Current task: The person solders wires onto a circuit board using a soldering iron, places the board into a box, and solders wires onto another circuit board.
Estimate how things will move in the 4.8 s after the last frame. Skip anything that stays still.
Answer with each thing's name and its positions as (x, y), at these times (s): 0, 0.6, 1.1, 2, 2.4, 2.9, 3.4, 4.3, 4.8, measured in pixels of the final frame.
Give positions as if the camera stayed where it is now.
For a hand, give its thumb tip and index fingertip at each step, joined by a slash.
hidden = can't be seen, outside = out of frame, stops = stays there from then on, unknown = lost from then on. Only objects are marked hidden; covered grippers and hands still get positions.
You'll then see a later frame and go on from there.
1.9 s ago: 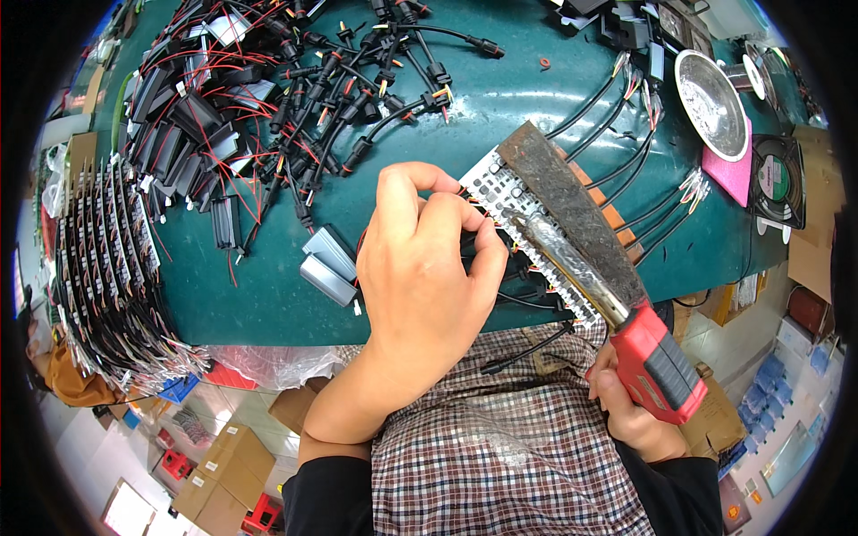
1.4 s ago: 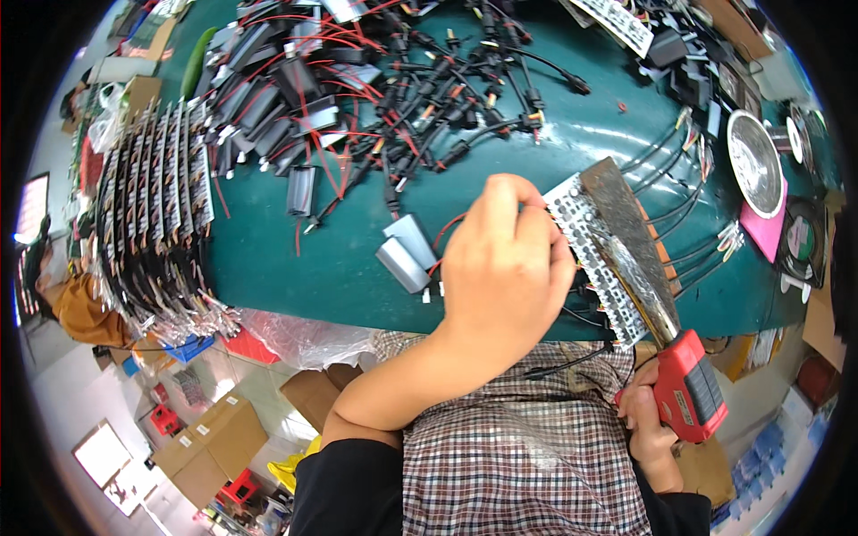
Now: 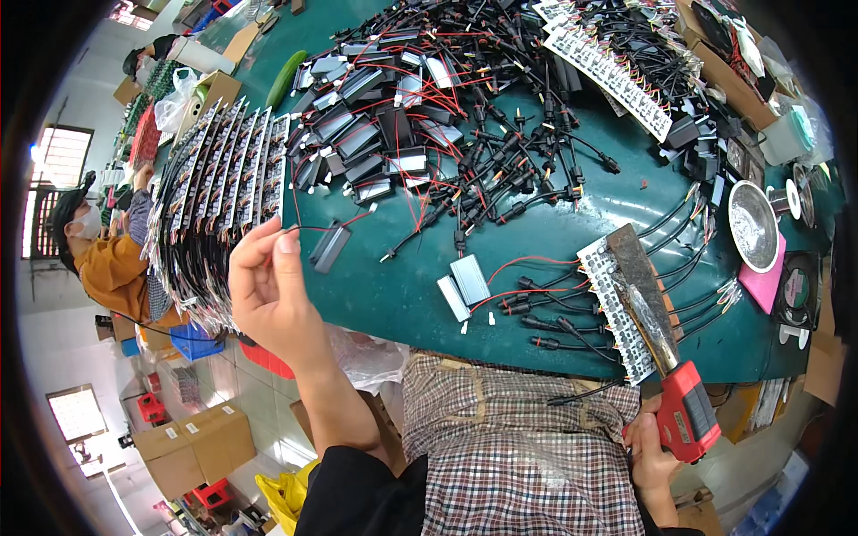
red soldering iron gun: (681, 395) (651, 400) (673, 401) (673, 419) (663, 428) (660, 423) (670, 425) (672, 425) (665, 419)
grey metal housing with wires: (330, 247) (475, 289) hidden hidden (506, 258) stops
left hand: (283, 237)/(282, 235) (469, 239)/(464, 247) (559, 281)/(554, 277) (569, 296)/(565, 292) (580, 303)/(573, 299) stops
right hand: (645, 412)/(642, 414) (611, 419)/(618, 411) (633, 415)/(634, 415) (623, 440)/(630, 424) (616, 448)/(624, 429) (612, 444)/(621, 423) (618, 448)/(625, 429) (623, 444)/(630, 426) (615, 442)/(622, 423)

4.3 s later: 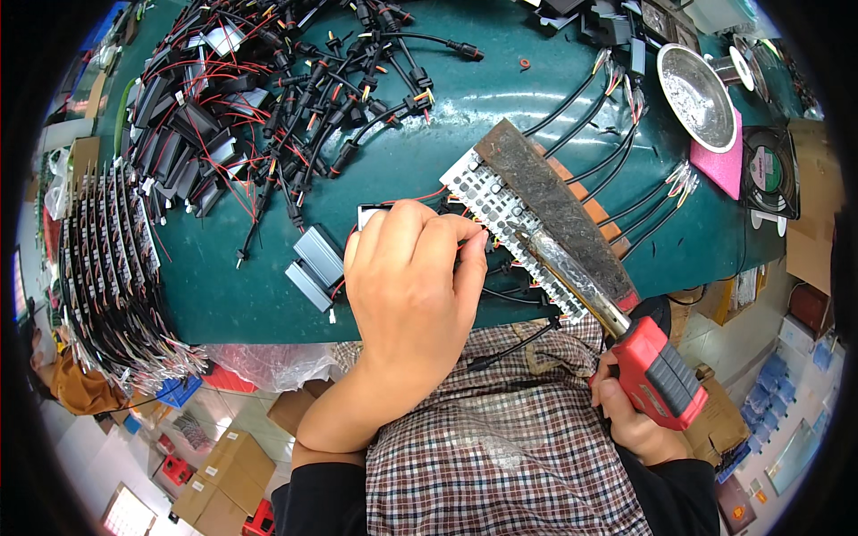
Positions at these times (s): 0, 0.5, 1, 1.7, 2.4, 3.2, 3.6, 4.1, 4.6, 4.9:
red soldering iron gun: (646, 358) (636, 351) (644, 355) (658, 339) (654, 334) stops
grey metal housing with wires: (370, 216) (371, 213) (374, 210) (380, 216) (386, 223) stops
grey metal housing with wires: (205, 198) (205, 198) (205, 198) (205, 198) (206, 197) (212, 175) (229, 239) (242, 238) (236, 286) (255, 271)
left hand: (471, 237)/(465, 236) (475, 237)/(469, 236) (476, 239)/(468, 239) (456, 225)/(445, 216) (284, 223)/(276, 221) (167, 202)/(162, 194) (204, 243)/(207, 233) (259, 256)/(218, 245) (253, 279)/(222, 256) (286, 250)/(264, 231)
right hand: (591, 390)/(594, 367) (581, 387)/(583, 364) (585, 389)/(588, 368) (608, 368)/(616, 359) (611, 358)/(608, 363) (611, 354)/(616, 353) stops

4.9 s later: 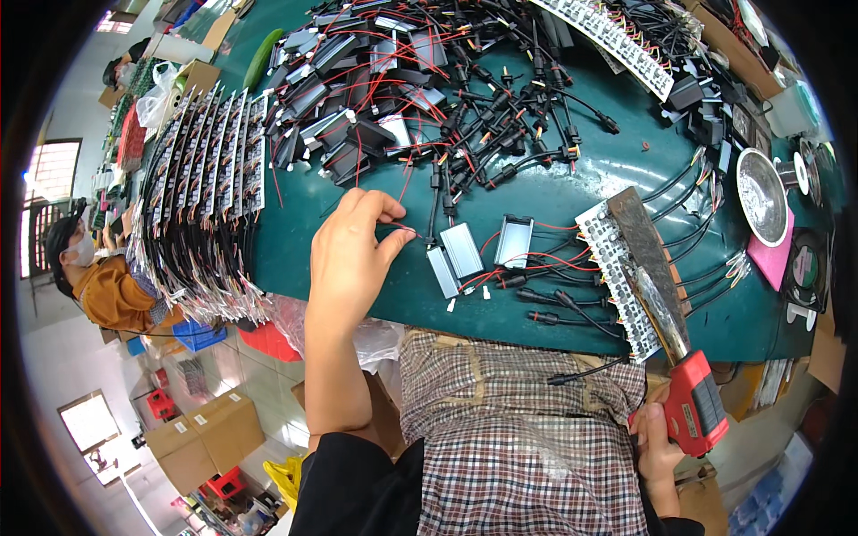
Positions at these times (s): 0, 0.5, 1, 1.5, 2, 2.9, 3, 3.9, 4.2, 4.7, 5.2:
red soldering iron gun: (690, 387) (684, 390) (689, 402) (680, 415) (671, 419) (676, 420) (676, 420) (671, 424) (669, 419) (680, 425) (692, 411)
grey metal housing with wires: (378, 243) (438, 229) (516, 212) (514, 209) (515, 208) stops
left hand: (403, 237)/(390, 213) (377, 223)/(374, 217) (562, 283)/(579, 261) (587, 286)/(583, 287) (588, 289)/(584, 289) unknown
right hand: (649, 404)/(651, 404) (644, 406)/(647, 405) (648, 412)/(651, 422) (630, 436)/(637, 419) (623, 442)/(631, 422) (627, 440)/(632, 421) (627, 439)/(634, 421) (623, 446)/(632, 425) (621, 444)/(630, 422) (630, 442)/(637, 426) (652, 426)/(655, 423)

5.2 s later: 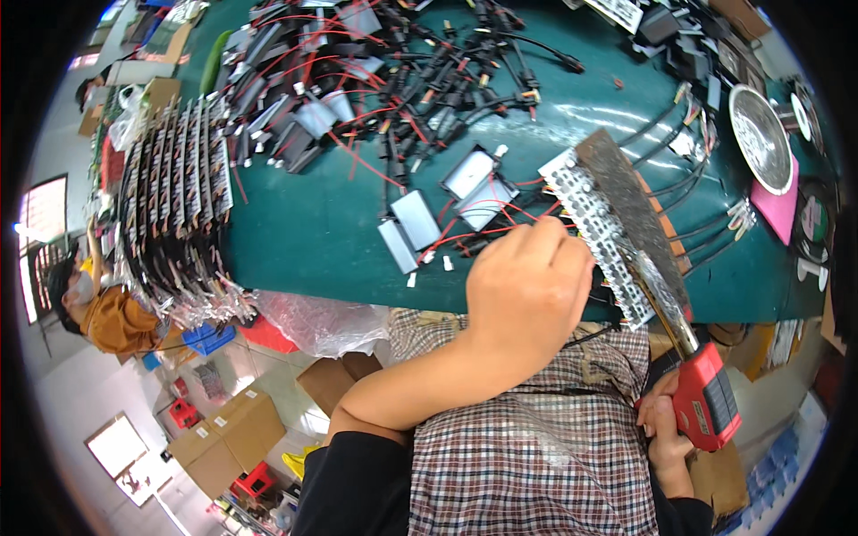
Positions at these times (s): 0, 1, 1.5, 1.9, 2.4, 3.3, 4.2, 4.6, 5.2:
red soldering iron gun: (698, 381) (699, 380) (694, 391) (679, 404) (673, 395) (683, 399) (685, 403) (679, 402) (677, 398)
grey metal housing with wires: (315, 118) (318, 116) hidden hidden hidden hidden hidden (473, 287) (476, 285)
left hand: (581, 260)/(577, 259) (294, 150)/(295, 139) (553, 279)/(558, 270) (579, 267)/(579, 265) (578, 265)/(575, 266) (579, 270)/(574, 269) (579, 273)/(579, 268) stops
right hand: (655, 398)/(659, 394) (654, 396)/(658, 393) (641, 410)/(645, 393) (632, 423)/(639, 405) (624, 419)/(632, 400) (630, 419)/(637, 401) (641, 420)/(650, 392) (630, 423)/(637, 405) (629, 421)/(637, 404)

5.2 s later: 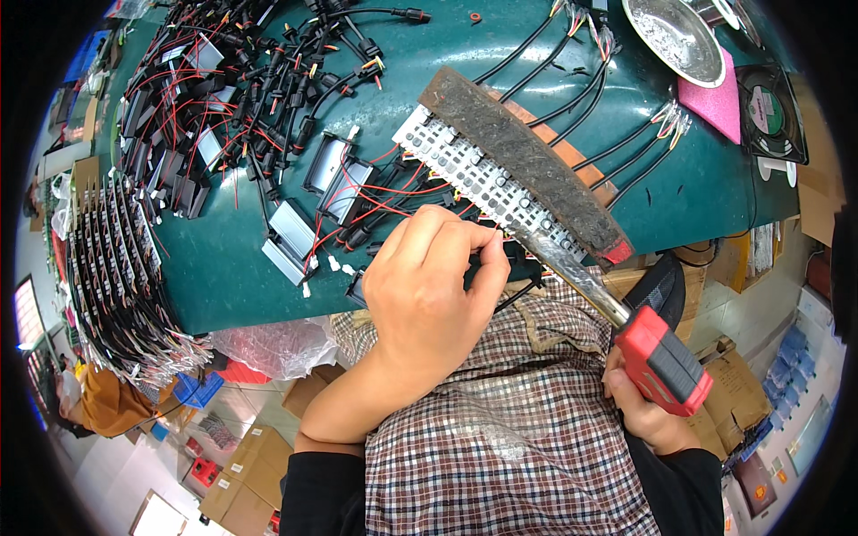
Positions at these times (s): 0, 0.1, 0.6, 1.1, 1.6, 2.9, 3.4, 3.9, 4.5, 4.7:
red soldering iron gun: (650, 346) (660, 349) (665, 341) (671, 329) (668, 325) (657, 348) (647, 352) stops
grey metal housing with wires: hidden hidden hidden hidden (155, 182) (324, 213) (331, 216) (335, 220) stops
left hand: (486, 236)/(484, 239) (486, 236)/(484, 239) (488, 240)/(483, 243) (211, 174)/(205, 160) (196, 152)/(195, 158) (491, 254)/(482, 254) (492, 246)/(485, 249) (497, 245)/(488, 250) (493, 235)/(478, 244) (494, 235)/(478, 246)
right hand: (601, 382)/(605, 361) (605, 384)/(608, 364) (613, 372)/(610, 361) (629, 360)/(625, 337) (621, 359)/(619, 336) (605, 378)/(609, 356) (602, 385)/(607, 368) stops

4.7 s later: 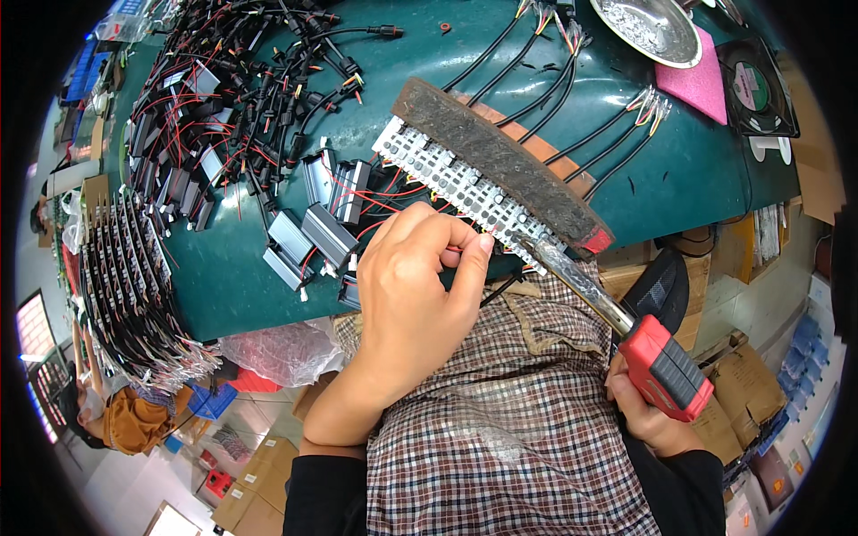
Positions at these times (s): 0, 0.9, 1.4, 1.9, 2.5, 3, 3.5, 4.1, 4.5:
red soldering iron gun: (652, 355) (644, 346) (653, 352) (652, 349) (656, 349) (645, 346) (655, 348) (667, 342) (655, 351)

